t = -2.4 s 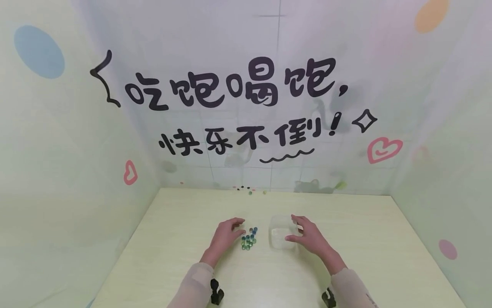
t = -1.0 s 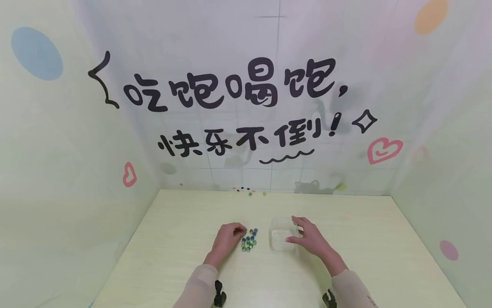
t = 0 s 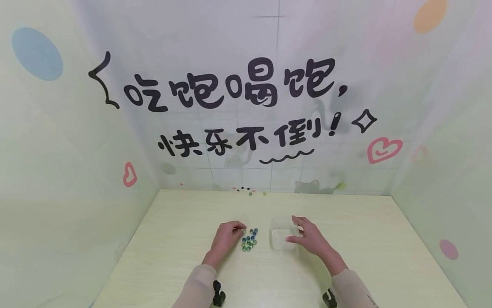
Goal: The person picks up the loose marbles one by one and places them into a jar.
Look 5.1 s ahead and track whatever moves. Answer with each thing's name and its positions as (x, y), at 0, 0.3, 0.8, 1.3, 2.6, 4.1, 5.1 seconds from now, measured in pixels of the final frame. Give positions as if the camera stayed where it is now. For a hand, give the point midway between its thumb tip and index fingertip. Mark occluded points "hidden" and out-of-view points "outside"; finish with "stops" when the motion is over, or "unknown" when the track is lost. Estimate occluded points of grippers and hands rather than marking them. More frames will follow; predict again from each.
greenish glass marble: (244, 229) (245, 228) (248, 226) (250, 224) (263, 226) (276, 229) hidden
left hand: (238, 230) (239, 228) (241, 226) (244, 224) (257, 225) (270, 227) (271, 226)

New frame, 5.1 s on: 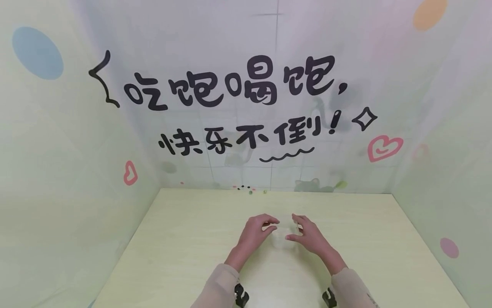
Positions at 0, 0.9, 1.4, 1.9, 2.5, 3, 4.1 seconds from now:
left hand: (271, 224) (256, 221) (248, 222) (243, 227) (240, 232) (238, 237) (238, 242)

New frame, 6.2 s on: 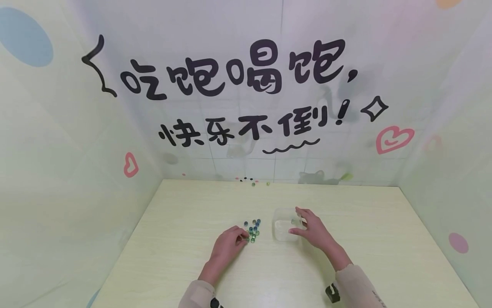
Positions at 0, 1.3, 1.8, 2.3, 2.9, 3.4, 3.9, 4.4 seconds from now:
green glass marble: (248, 238) (247, 235) (248, 233) (251, 231) (256, 229) (260, 227) (263, 227) (266, 226)
left hand: (241, 239) (240, 235) (242, 234) (244, 232) (249, 230) (254, 228) (257, 226) (260, 225)

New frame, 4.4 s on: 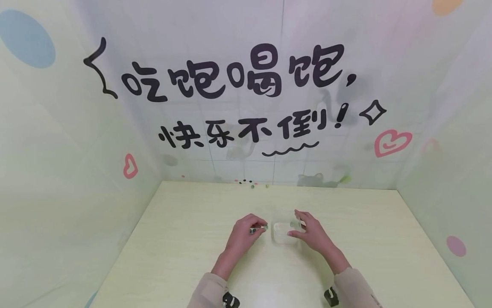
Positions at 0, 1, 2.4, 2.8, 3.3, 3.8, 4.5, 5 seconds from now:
green glass marble: (265, 228) (270, 226) (277, 225) (282, 226) (288, 226) (294, 227) stops
left hand: (259, 227) (263, 225) (271, 224) (272, 225) (266, 225) (261, 225) (255, 224) (251, 219)

